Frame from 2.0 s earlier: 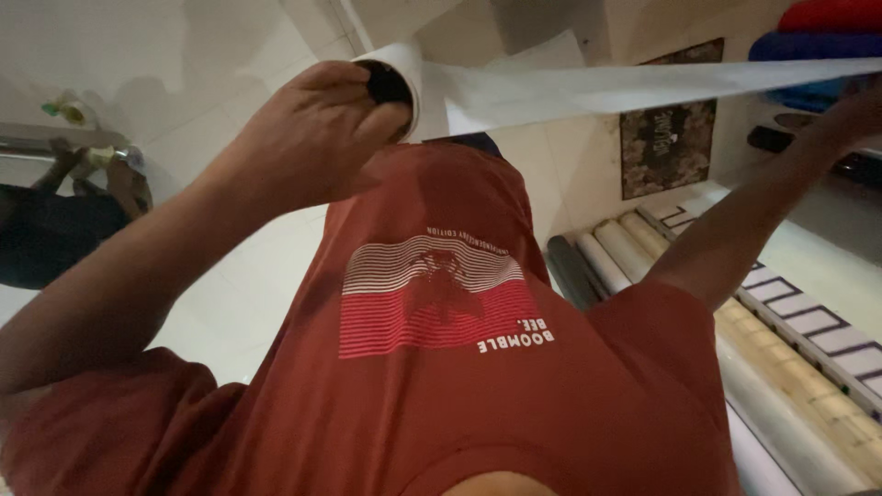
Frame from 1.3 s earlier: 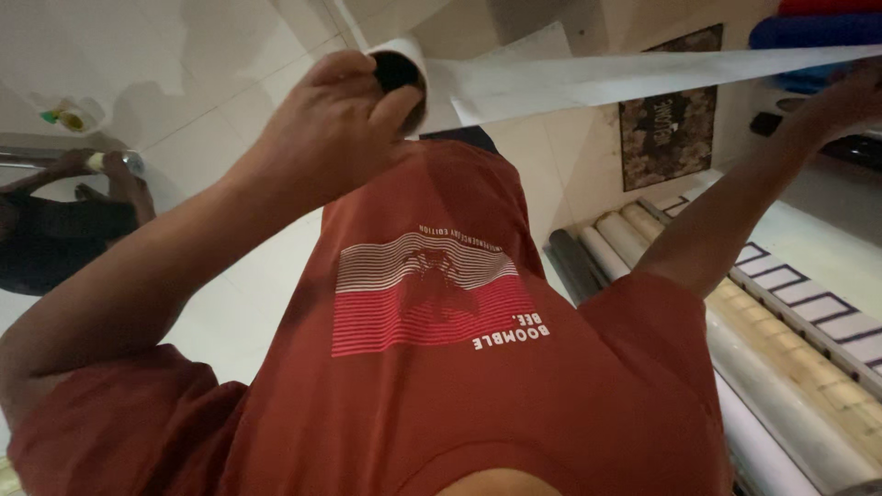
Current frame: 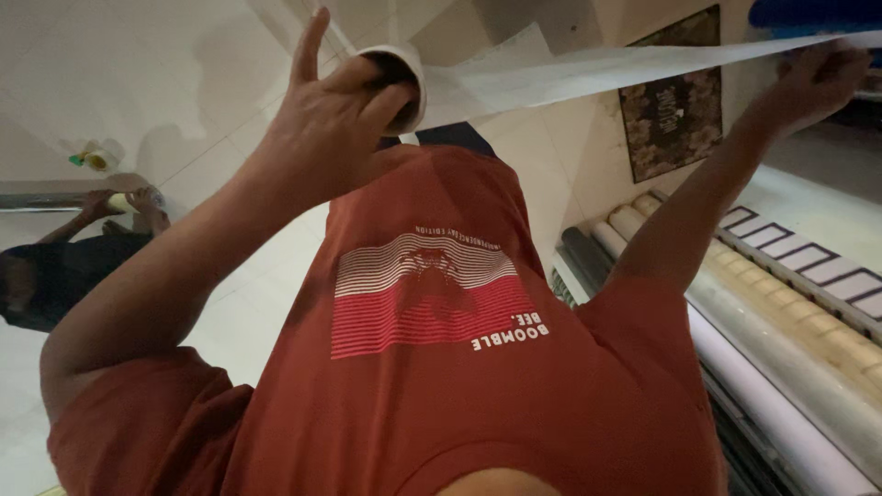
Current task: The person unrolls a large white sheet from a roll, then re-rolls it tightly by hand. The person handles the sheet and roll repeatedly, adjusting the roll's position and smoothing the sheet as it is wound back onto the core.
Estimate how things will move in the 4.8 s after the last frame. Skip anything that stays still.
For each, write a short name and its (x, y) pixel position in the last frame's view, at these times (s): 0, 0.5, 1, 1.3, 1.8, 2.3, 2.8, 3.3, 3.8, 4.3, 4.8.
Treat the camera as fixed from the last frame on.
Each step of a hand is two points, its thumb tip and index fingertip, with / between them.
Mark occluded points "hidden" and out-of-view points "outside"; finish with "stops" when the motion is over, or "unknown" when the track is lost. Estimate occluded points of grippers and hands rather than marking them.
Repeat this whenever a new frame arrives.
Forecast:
roll of white sheet: (397, 87) (396, 90) (399, 104) (400, 103) (392, 90) (413, 98) (408, 97) (409, 82) (411, 76) (417, 85) (399, 80)
left hand: (413, 153)/(396, 105) (373, 122)/(391, 110) (423, 159)/(400, 135) (386, 148)/(389, 130) (413, 152)/(389, 114) (428, 179)/(417, 114) (398, 153)/(399, 133) (409, 149)/(396, 117) (423, 112)/(412, 105) (429, 126)/(407, 115) (416, 133)/(391, 118)
right hand: (866, 11)/(847, 21) (816, 21)/(809, 22) (814, 38)/(801, 41) (767, 43)/(761, 47) (770, 44)/(767, 54) (733, 38)/(734, 47) (684, 46)/(672, 46) (657, 52)/(651, 54) (668, 52)/(663, 53) (624, 62)/(626, 62) (604, 64)/(598, 60)

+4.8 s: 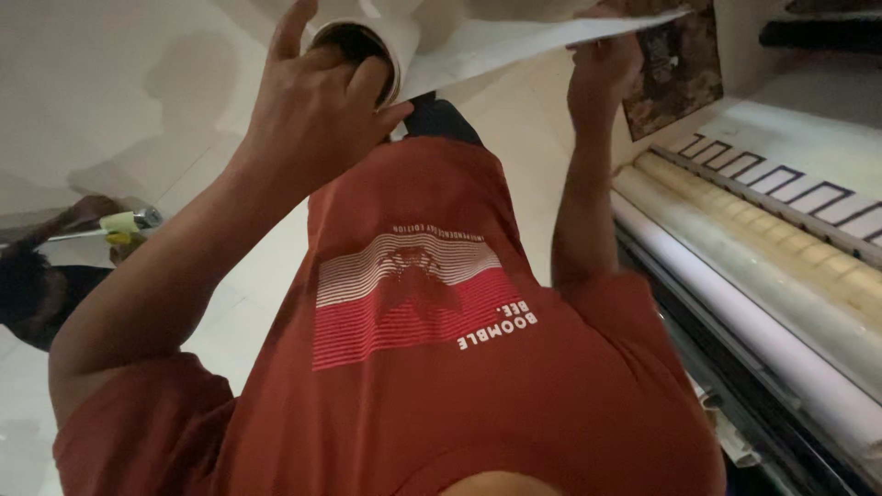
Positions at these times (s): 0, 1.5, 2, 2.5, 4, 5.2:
roll of white sheet: (369, 55) (408, 79) (451, 117) (451, 108) (375, 122) (403, 140)
left hand: (392, 111)/(363, 96) (424, 148)/(397, 98) (440, 164)/(436, 141) (448, 152)/(449, 134) (413, 166)/(349, 94) (475, 201)/(387, 98)
right hand: (586, 20)/(580, 17) (552, 31)/(547, 22) unknown

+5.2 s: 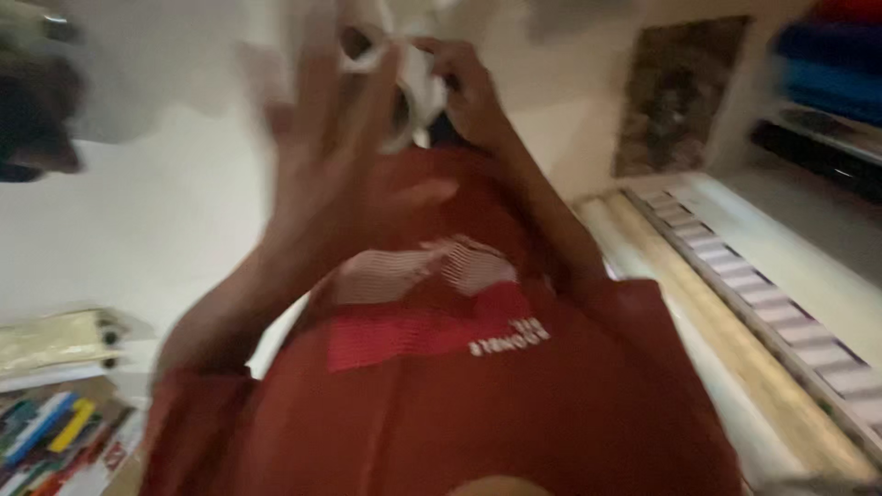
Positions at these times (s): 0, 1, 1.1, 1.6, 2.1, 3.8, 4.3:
roll of white sheet: (397, 90) (340, 14) (332, 9) (322, 14) (350, 49) (320, 27) (336, 39)
left hand: (449, 187)/(397, 28) (359, 70)/(350, 74) (353, 65)/(343, 78) (364, 69)/(337, 85) (366, 81)/(319, 23) (357, 53)/(335, 67) (373, 47)/outside
right hand: (445, 69)/(428, 66) (397, 31)/(404, 13) (397, 35)/(405, 12) (396, 10)/(403, 0) (414, 36)/outside unknown

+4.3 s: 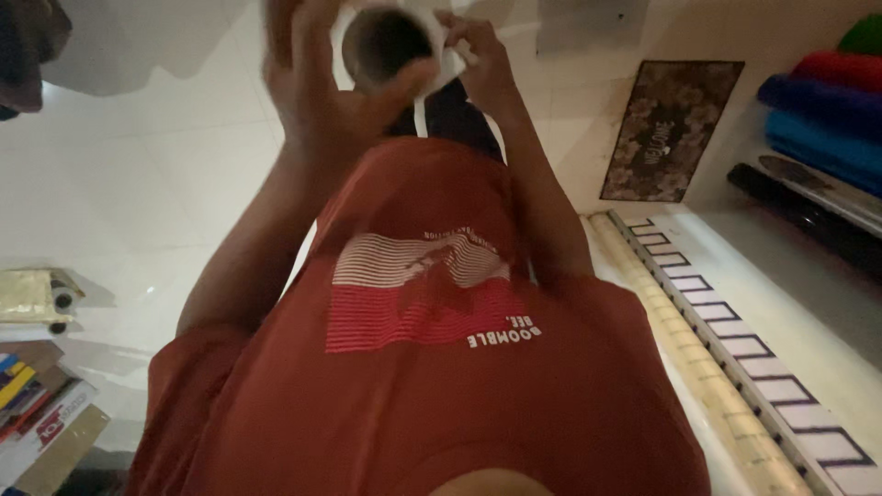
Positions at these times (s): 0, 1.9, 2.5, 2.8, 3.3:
roll of white sheet: (391, 47) (388, 46) (705, 105) outside outside
left hand: (438, 64)/outside (366, 119)/(323, 93) (793, 198)/(794, 172) outside outside

